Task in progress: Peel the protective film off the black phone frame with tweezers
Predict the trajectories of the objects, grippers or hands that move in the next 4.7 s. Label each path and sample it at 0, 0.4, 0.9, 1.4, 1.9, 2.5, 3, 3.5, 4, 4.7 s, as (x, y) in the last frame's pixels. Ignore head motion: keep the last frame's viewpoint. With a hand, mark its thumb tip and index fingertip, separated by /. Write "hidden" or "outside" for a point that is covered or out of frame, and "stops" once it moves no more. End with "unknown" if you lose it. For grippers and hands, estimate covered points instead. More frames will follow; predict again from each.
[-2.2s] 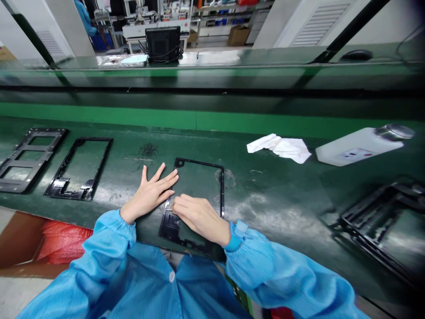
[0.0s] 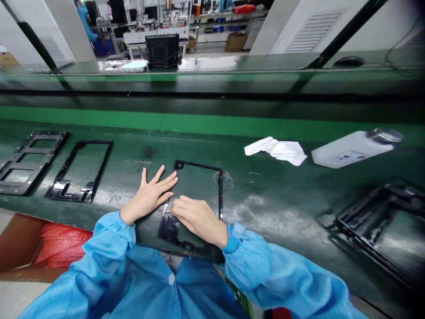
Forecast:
tweezers: (172, 213) (172, 214) (172, 214) (171, 214) (171, 214) (172, 216) (172, 217) (173, 219) (183, 200) (175, 215)
right hand: (174, 213)/(177, 218) (173, 214)/(176, 219) (173, 215)/(176, 220) (174, 214)/(176, 219) (173, 214)/(175, 218) (173, 217)/(176, 219) (172, 216)/(175, 220) (173, 219)/(175, 223) (180, 200)/(178, 199) (179, 216)/(176, 217)

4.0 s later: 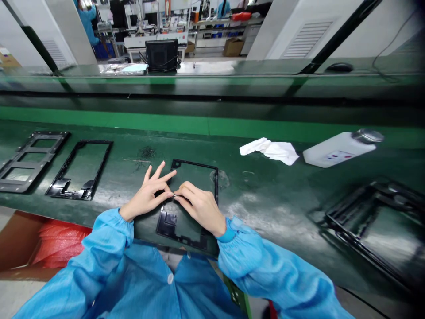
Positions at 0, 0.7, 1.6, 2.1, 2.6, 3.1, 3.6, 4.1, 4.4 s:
tweezers: (181, 197) (173, 211) (169, 213) (169, 214) (169, 213) (168, 214) (169, 214) stops
left hand: (173, 192)/(170, 197) (166, 193)/(173, 176) stops
right hand: (177, 196)/(175, 196) (176, 212)/(174, 213) (172, 216)/(170, 218) (172, 215)/(170, 218) (173, 213)/(170, 217) (171, 217)/(171, 222) (172, 215)/(170, 218) (170, 215)/(173, 222) (171, 217)/(172, 223)

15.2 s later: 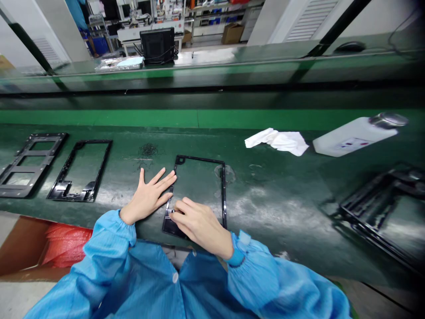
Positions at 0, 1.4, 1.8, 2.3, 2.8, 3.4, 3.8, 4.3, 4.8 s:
tweezers: (172, 216) (174, 230) (175, 237) (177, 233) (185, 200) (185, 202) (176, 215) (171, 213) (170, 214)
right hand: (175, 218)/(176, 221) (174, 228)/(175, 233) (174, 237)/(175, 241) (174, 235)/(175, 237) (182, 200)/(179, 199) (180, 202)/(178, 201) (176, 213)/(176, 216) (173, 215)/(173, 215) (171, 214)/(172, 216)

